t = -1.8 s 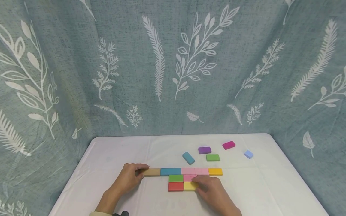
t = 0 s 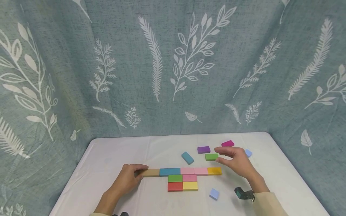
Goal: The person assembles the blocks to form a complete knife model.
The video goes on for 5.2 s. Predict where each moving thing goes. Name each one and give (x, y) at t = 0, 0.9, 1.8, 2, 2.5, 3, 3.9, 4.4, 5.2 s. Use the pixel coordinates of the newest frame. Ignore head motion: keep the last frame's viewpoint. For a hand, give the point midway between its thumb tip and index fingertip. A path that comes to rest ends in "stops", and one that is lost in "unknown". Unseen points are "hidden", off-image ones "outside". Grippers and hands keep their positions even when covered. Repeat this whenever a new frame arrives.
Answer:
green rectangular block: (211, 157) (212, 157) (198, 171) (189, 179) (175, 193) (175, 196) stops
left hand: (141, 171) (141, 171) (140, 171) (141, 172) (141, 171) (141, 172) (141, 172) (148, 173) (169, 193)
right hand: (207, 154) (208, 154) (195, 168) (187, 176) (172, 188) (170, 192) (168, 192) (168, 190) (201, 156)

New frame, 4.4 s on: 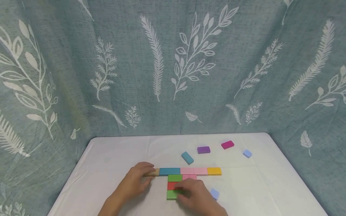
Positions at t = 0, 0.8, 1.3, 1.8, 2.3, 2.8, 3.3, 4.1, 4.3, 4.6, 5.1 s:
purple rectangular block: (204, 150) (204, 150) (204, 150) (204, 150) (204, 150) (208, 150) (218, 167) (193, 194) stops
left hand: (148, 173) (168, 193) stops
right hand: (167, 189) (201, 156) (207, 150) (201, 146) (200, 147) (205, 148) (214, 164) (189, 189) (186, 191) stops

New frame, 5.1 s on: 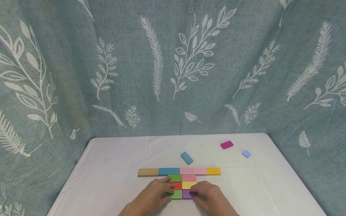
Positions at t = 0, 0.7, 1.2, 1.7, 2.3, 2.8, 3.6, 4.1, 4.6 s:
magenta rectangular block: (227, 145) (227, 145) (227, 145) (227, 145) (226, 146) (225, 149) (211, 175) (205, 178) (203, 178)
right hand: (183, 192) (189, 180) (218, 150) (221, 141) (221, 144) (221, 146) (208, 171) (201, 174) (199, 175)

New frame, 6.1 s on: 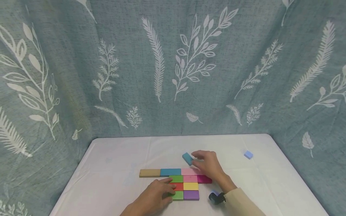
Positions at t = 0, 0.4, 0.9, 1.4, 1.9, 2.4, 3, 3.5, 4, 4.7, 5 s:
short teal rectangular block: (188, 159) (189, 158) (197, 158) (208, 168) (207, 185) stops
right hand: (184, 157) (182, 158) (193, 155) (205, 167) (203, 182) (202, 184) (200, 183) (198, 183) (202, 176) (240, 151) (242, 152)

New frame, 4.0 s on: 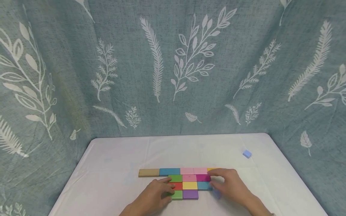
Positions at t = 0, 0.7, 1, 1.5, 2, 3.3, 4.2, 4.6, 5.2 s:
small light blue square block: (247, 154) (247, 154) (247, 154) (247, 154) (233, 162) (215, 178) stops
right hand: (201, 175) (239, 150) (241, 151) (239, 152) (226, 161) (208, 174) (207, 175) (217, 180) (216, 188)

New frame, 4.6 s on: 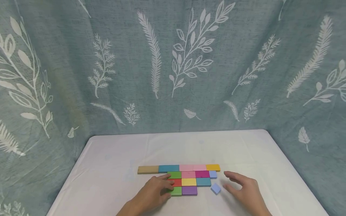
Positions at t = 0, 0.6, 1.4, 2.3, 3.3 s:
small light blue square block: (216, 188) (216, 188) (216, 188) (201, 189) (201, 189)
right hand: (215, 176) (214, 184) (209, 184) (193, 185) (192, 186)

